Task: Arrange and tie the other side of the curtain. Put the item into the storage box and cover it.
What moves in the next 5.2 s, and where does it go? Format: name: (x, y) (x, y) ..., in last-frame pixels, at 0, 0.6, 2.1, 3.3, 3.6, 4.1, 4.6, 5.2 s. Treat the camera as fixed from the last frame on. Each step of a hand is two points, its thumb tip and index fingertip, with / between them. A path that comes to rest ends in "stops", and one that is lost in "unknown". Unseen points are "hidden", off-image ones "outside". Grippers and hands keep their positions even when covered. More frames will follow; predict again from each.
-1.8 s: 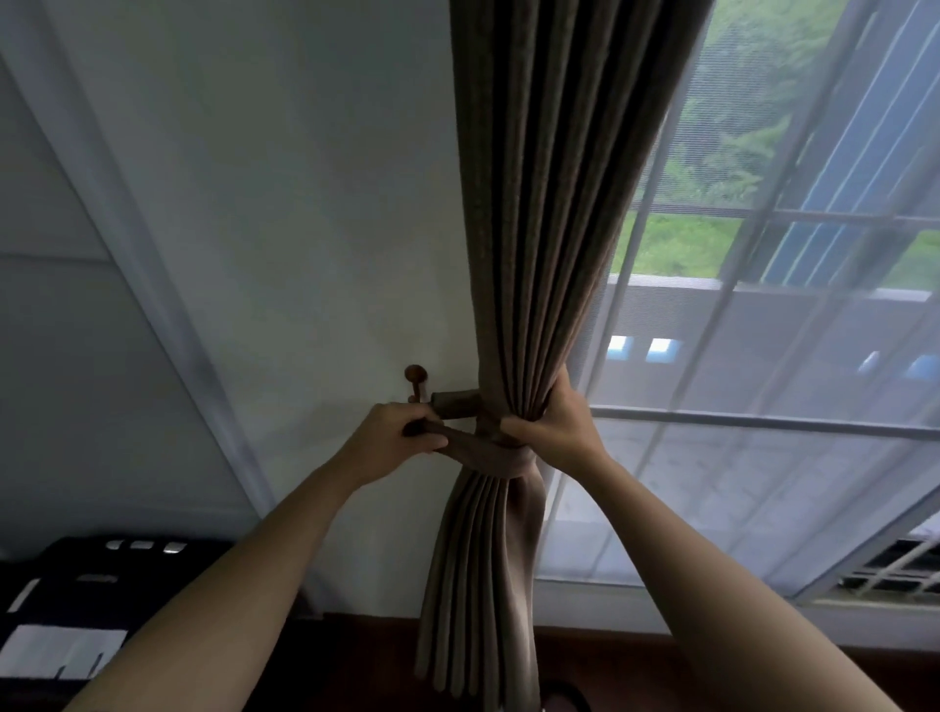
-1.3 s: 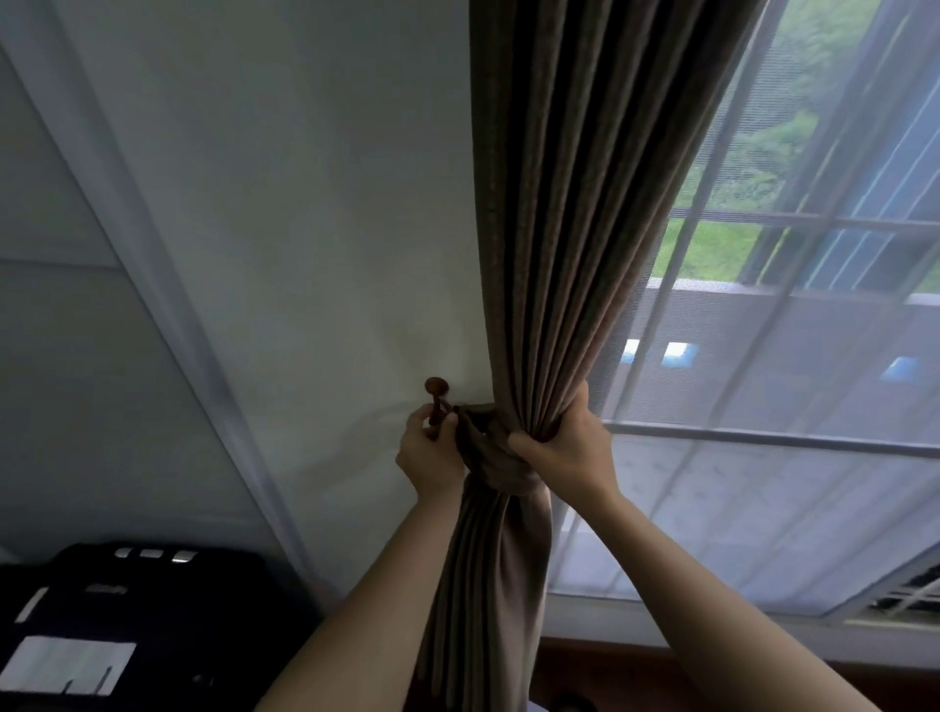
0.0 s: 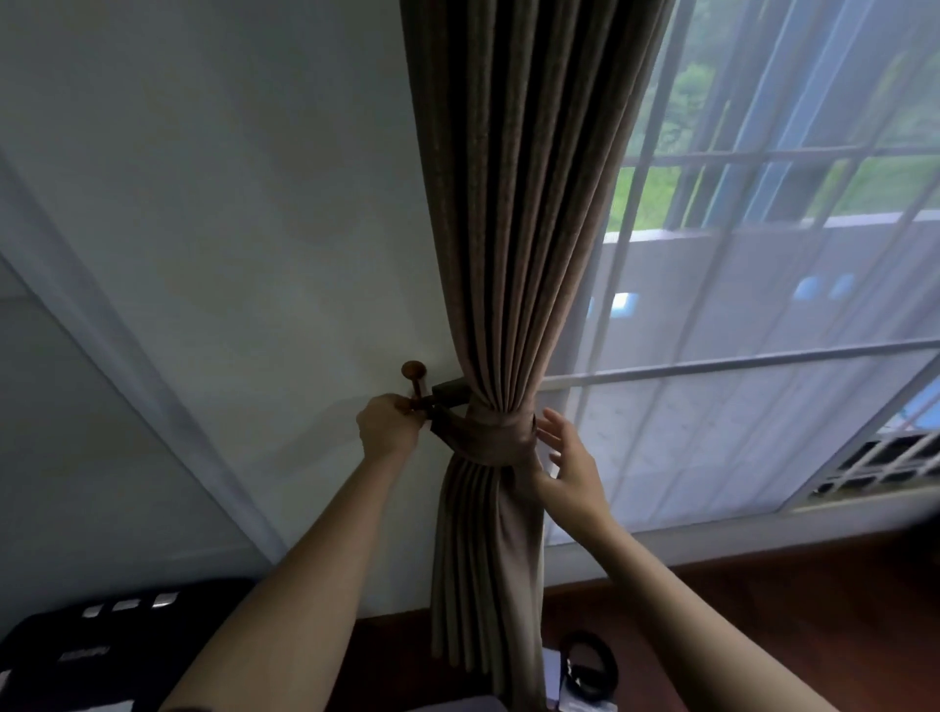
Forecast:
brown pleated curtain: (502, 316) (502, 316) (446, 319) (485, 349) (458, 355) (539, 689) stops
brown fabric tieback: (488, 439) (487, 436) (524, 434) (471, 430) (471, 430) (471, 430) (471, 430) hidden
left hand: (421, 413)/(417, 413) (404, 403)/(396, 395) (509, 407)/(504, 412) (455, 465)/(465, 487) (437, 481)/(444, 492) (440, 548)/(437, 556) outside outside
right hand: (524, 457)/(538, 412) (539, 440)/(535, 422) (528, 437)/(538, 439) (493, 458)/(464, 479) (480, 462)/(451, 481) (543, 498)/(535, 485) (571, 668)/(561, 658) outside

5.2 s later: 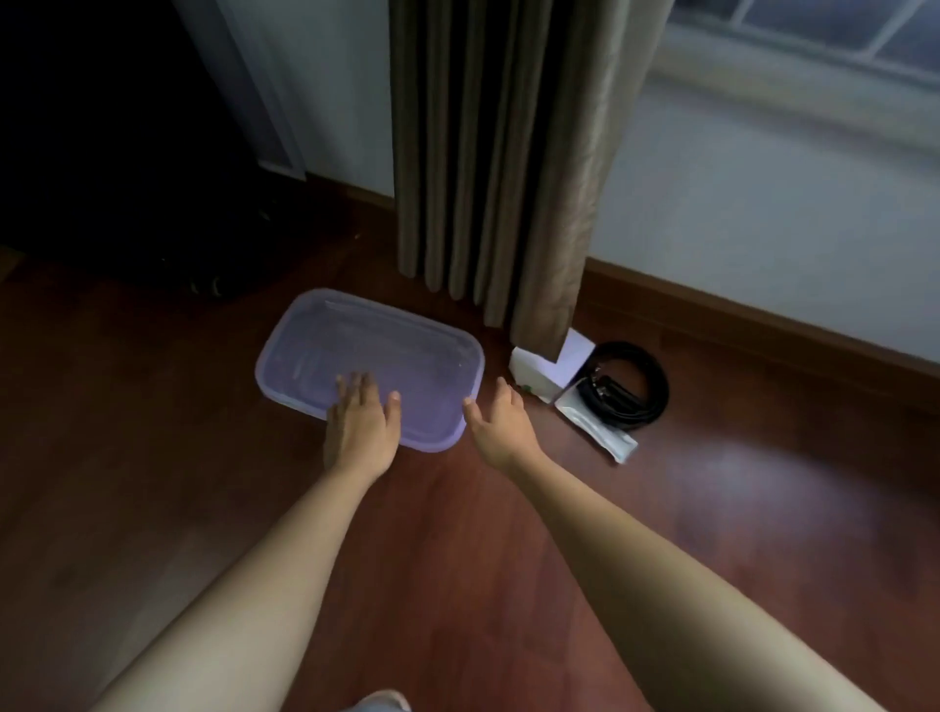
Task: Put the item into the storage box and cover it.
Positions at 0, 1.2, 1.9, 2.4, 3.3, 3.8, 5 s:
purple plastic storage box: (372, 373) (565, 516) (615, 540) stops
purple plastic lid: (370, 366) (566, 509) (614, 532) (692, 529) (791, 554) stops
small white cardboard box: (549, 366) (549, 366) (549, 366) (549, 366) (549, 366) (549, 366) (505, 384)
left hand: (391, 393)/(364, 372) (515, 417)/(499, 398) (558, 442)/(532, 430) (605, 417)/(587, 402) (589, 456)/(574, 418) (563, 400)/(545, 378) (511, 401)/(480, 370)
right hand: (466, 395)/(504, 374) (675, 552)/(671, 536) (718, 566)/(720, 547) (823, 589)/(830, 579) (788, 592)/(835, 609) (719, 582)/(745, 526) (716, 582)/(743, 526)

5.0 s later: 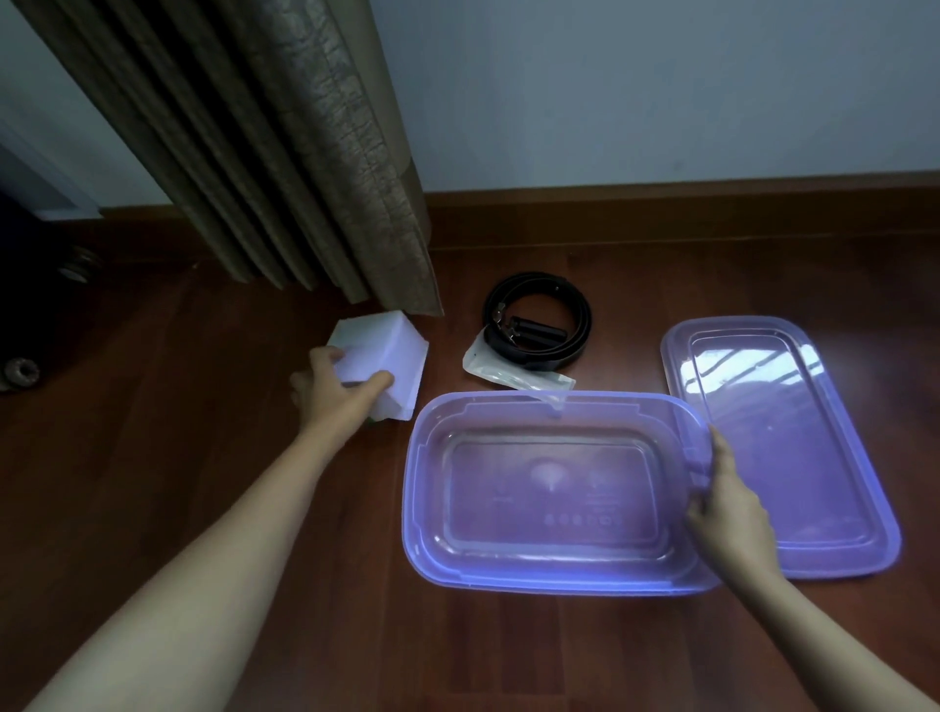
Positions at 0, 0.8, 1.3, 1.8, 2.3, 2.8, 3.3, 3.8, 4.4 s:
small white cardboard box: (379, 363) (535, 451) (563, 463) (488, 458) (513, 452) stops
coiled black belt: (536, 320) (536, 320) (536, 320) (536, 320) (536, 320) (535, 320) (574, 288) (625, 484) (613, 489)
left hand: (387, 378)/(342, 356) (490, 391)/(479, 438) (554, 508)/(564, 432) (465, 516)/(532, 457) (533, 358)/(541, 311) (514, 354)/(515, 345) (546, 351)/(536, 342) (557, 483)/(558, 502) (586, 365)/(594, 349)
right hand: (705, 509)/(712, 428) (710, 506)/(715, 428) (710, 507)/(713, 427) (711, 507)/(715, 424) (710, 506)/(714, 424) (710, 504)/(716, 420) (700, 481)/(711, 419) (720, 460)/(711, 426) (722, 461)/(710, 426)

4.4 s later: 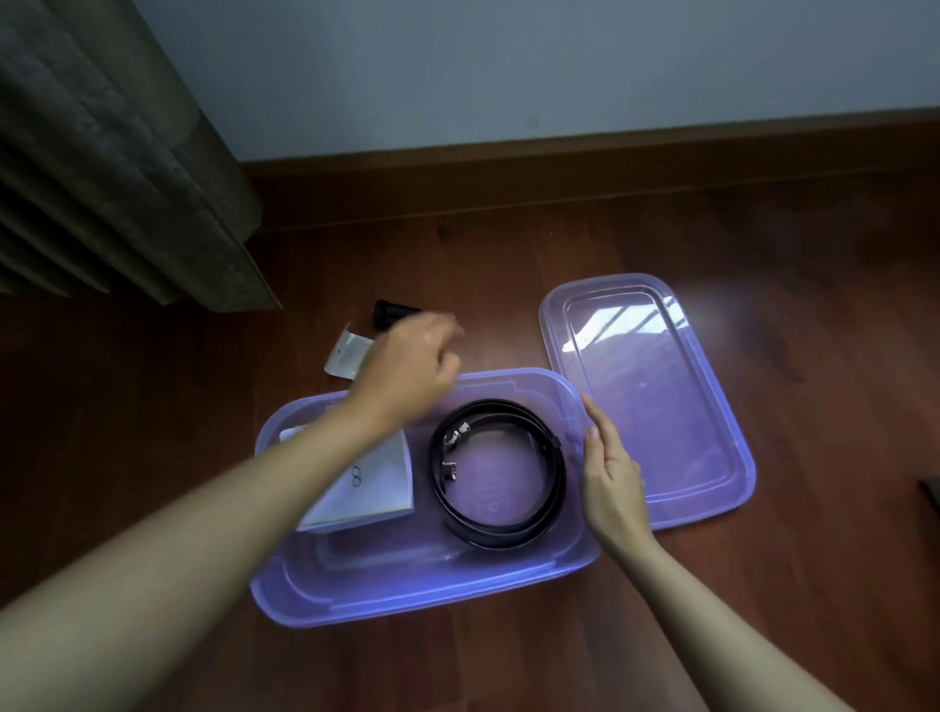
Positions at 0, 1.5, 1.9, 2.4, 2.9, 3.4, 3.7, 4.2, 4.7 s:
white and clear sealed packet: (350, 355) (401, 362) (429, 334) (454, 363) (504, 376) (510, 407) (510, 404) (487, 415) (483, 417)
left hand: (445, 347)/(457, 327) (352, 349)/(347, 319) (385, 298)/(383, 298) (421, 249)/(426, 266) (464, 365)/(474, 355) (440, 413)/(451, 421) (450, 426)/(458, 441) (452, 478)/(461, 447) (431, 498)/(386, 420)

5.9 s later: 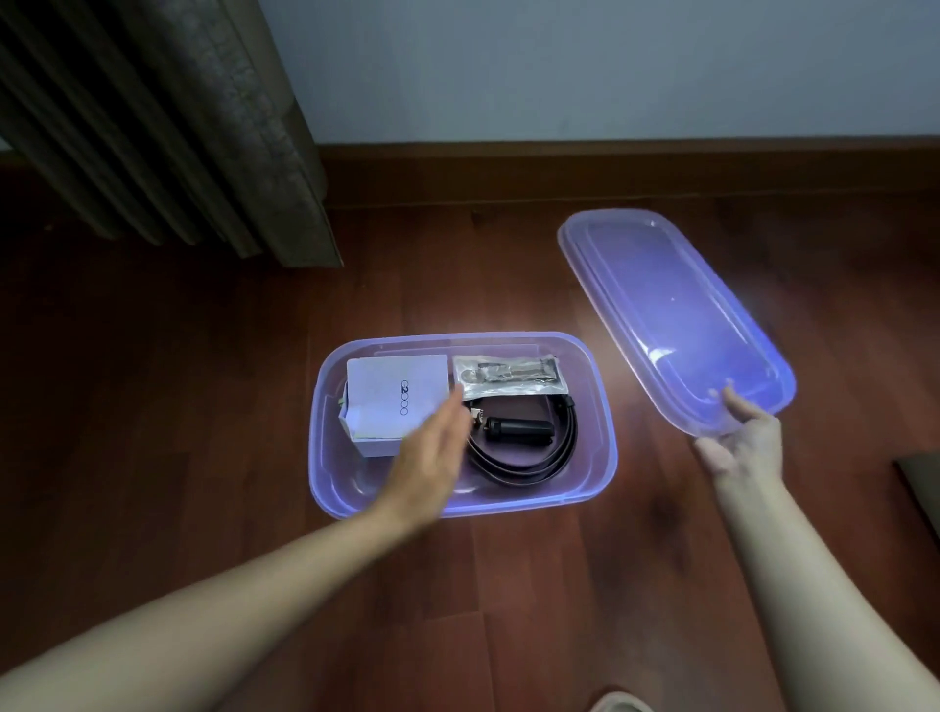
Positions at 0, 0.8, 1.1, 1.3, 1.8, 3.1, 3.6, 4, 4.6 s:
purple plastic storage box: (463, 426) (463, 426) (463, 426) (463, 426) (461, 430) (290, 384) outside outside outside
purple plastic lid: (676, 319) (462, 422) (459, 421) (455, 421) (459, 424) (298, 377) outside outside outside
small white cardboard box: (397, 401) (397, 401) (397, 401) (397, 401) (397, 401) (202, 373) outside outside outside
coiled black belt: (519, 432) (519, 432) (519, 432) (519, 432) (519, 432) (377, 376) outside outside (48, 286)
white and clear sealed packet: (510, 374) (510, 374) (510, 374) (510, 374) (510, 374) (350, 315) outside outside (17, 232)
left hand: (458, 397)/(455, 377) (338, 412)/(305, 376) (338, 416)/(307, 375) (340, 413)/(315, 373) (329, 331)/(341, 366) (106, 397)/(146, 453) outside outside outside
right hand: (711, 377)/(719, 373) (591, 397)/(616, 368) (588, 395)/(609, 366) (588, 391)/(604, 368) (577, 326)/(598, 329) (426, 314)/(453, 334) outside/(7, 295) outside/(45, 300) (48, 258)/(104, 270)

